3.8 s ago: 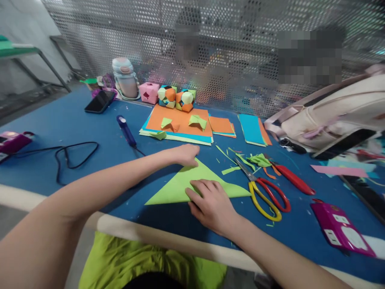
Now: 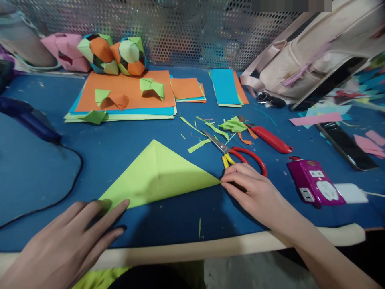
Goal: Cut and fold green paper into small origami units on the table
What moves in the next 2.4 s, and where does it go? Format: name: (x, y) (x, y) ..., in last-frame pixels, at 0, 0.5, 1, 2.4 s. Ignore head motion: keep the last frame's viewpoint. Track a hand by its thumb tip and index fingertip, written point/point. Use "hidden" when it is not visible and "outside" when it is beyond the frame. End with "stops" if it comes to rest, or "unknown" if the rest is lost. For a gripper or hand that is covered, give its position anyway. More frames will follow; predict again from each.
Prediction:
right hand: (226, 180)/(221, 187) (226, 182)/(224, 188) (223, 183)/(224, 192) (226, 183)/(219, 177)

